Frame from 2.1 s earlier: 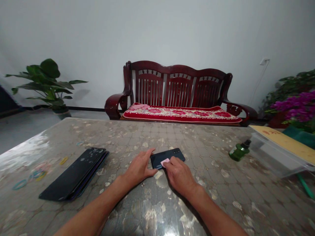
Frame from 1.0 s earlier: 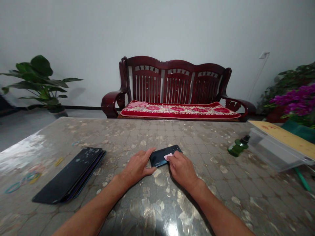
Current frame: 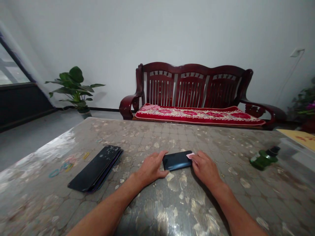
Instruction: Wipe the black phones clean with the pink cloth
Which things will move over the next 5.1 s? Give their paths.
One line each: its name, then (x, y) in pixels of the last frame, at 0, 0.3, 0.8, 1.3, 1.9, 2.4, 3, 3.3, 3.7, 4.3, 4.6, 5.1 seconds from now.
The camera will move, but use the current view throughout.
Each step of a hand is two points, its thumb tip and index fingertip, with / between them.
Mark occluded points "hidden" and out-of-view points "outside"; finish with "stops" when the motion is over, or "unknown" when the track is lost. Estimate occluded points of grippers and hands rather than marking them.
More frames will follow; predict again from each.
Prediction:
black phone with glossy dark blue back: (178, 161) (178, 161) (177, 161) (175, 161) (179, 162) (182, 158) (182, 156) (179, 153) (177, 155) (175, 157) (175, 159) (175, 159)
small pink cloth: (190, 156) (190, 157) (193, 151) (185, 151) (186, 160) (199, 150) (196, 148) (193, 143) (191, 142) (197, 140) (188, 142) (186, 144)
left hand: (166, 172)/(167, 153) (166, 172)/(168, 153) (169, 172)/(170, 151) (171, 172)/(172, 151) (172, 172)/(174, 158) (171, 163)/(175, 157) (176, 166)/(176, 152) (178, 163)/(176, 145) (178, 166)/(178, 147) (178, 158)/(182, 156) (172, 151)/(183, 159) (170, 149)/(181, 158)
right hand: (194, 160)/(188, 158) (195, 161)/(188, 159) (196, 155)/(190, 152) (187, 154)/(183, 154) (191, 163)/(184, 162) (198, 148)/(194, 149) (195, 145)/(191, 147) (195, 142)/(190, 142) (196, 148)/(189, 142) (200, 145)/(193, 139) (194, 148)/(186, 143) (187, 150)/(181, 145)

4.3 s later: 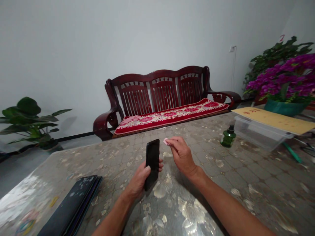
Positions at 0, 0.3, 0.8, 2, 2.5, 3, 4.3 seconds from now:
small pink cloth: (167, 142) (159, 146) (158, 148) (149, 169) (149, 168) (153, 160) (152, 173)
left hand: (153, 165)/(161, 160) (148, 160)/(164, 163) (147, 158)/(162, 162) (145, 157)/(155, 159) (143, 157)/(155, 157) (141, 156)/(156, 157) (144, 156)/(156, 159)
right hand: (171, 144)/(164, 141) (165, 149)/(157, 147) (160, 153)/(153, 151) (154, 171)/(146, 169) (153, 170)/(145, 168) (158, 161)/(151, 161) (158, 174)/(150, 177)

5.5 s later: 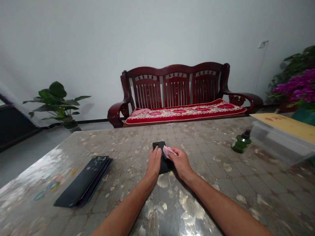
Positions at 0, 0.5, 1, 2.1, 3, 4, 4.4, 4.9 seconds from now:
small pink cloth: (168, 151) (168, 152) (171, 150) (172, 162) (174, 157) (167, 160) (173, 157) (179, 148)
right hand: (167, 153)/(164, 150) (164, 153)/(163, 151) (170, 152)/(168, 149) (175, 166)/(169, 166) (176, 160)/(171, 161) (169, 165)/(166, 163) (175, 161)/(171, 160) (182, 152)/(177, 150)

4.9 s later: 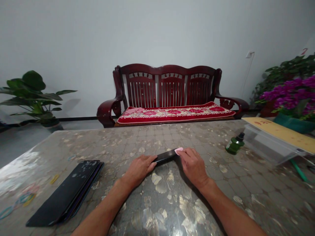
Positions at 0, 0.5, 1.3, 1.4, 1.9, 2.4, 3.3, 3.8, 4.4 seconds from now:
small pink cloth: (179, 151) (172, 152) (179, 153) (178, 156) (176, 154) (170, 152) (179, 149) (177, 144) (179, 141)
left hand: (154, 164)/(157, 158) (155, 162)/(158, 157) (155, 170)/(156, 156) (156, 172)/(156, 155) (155, 173)/(154, 152) (154, 173)/(155, 152) (155, 170)/(157, 159) (152, 158)/(155, 160) (156, 153)/(157, 147)
right hand: (181, 155)/(177, 153) (173, 157)/(169, 155) (183, 155)/(178, 154) (182, 157)/(176, 157) (178, 158)/(173, 158) (173, 155)/(169, 157) (178, 150)/(175, 148) (177, 144)/(175, 142) (180, 140)/(177, 139)

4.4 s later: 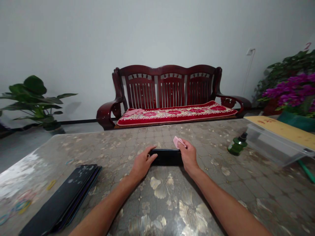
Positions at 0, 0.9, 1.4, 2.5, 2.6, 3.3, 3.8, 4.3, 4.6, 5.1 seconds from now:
small pink cloth: (178, 142) (178, 145) (175, 154) (162, 158) (160, 159) (162, 156) (157, 162) (160, 163) (166, 160) (166, 166)
left hand: (155, 156)/(156, 149) (163, 171)/(160, 160) (157, 176)/(158, 156) (157, 175)/(156, 152) stops
right hand: (179, 142)/(176, 140) (178, 145)/(176, 144) (179, 155)/(175, 156) (165, 159)/(162, 160) (164, 161)/(160, 161) (163, 161)/(161, 161) (161, 165)/(157, 164) (164, 167)/(159, 167) (170, 164)/(164, 164) (171, 168)/(165, 171)

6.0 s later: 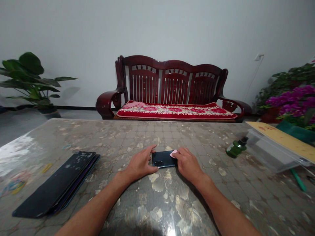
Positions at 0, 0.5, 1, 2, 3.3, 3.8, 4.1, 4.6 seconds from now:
black phone with glossy dark blue back: (167, 159) (167, 158) (165, 157) (165, 156) (166, 155) (165, 152) (171, 156) (171, 157)
small pink cloth: (174, 154) (179, 151) (179, 153) (176, 155) (163, 159) (175, 149) (175, 150) (178, 160)
left hand: (155, 168)/(156, 146) (154, 168)/(154, 146) (152, 166)/(152, 145) (153, 166)/(152, 145) (154, 165)/(153, 146) (159, 167)/(154, 150) (164, 174)/(165, 154) (160, 160)/(179, 146)
right hand: (180, 156)/(172, 155) (184, 153)/(176, 152) (185, 157)/(176, 155) (178, 159)/(173, 157) (167, 163)/(162, 161) (179, 152)/(173, 149) (179, 152)/(172, 151) (183, 161)/(178, 164)

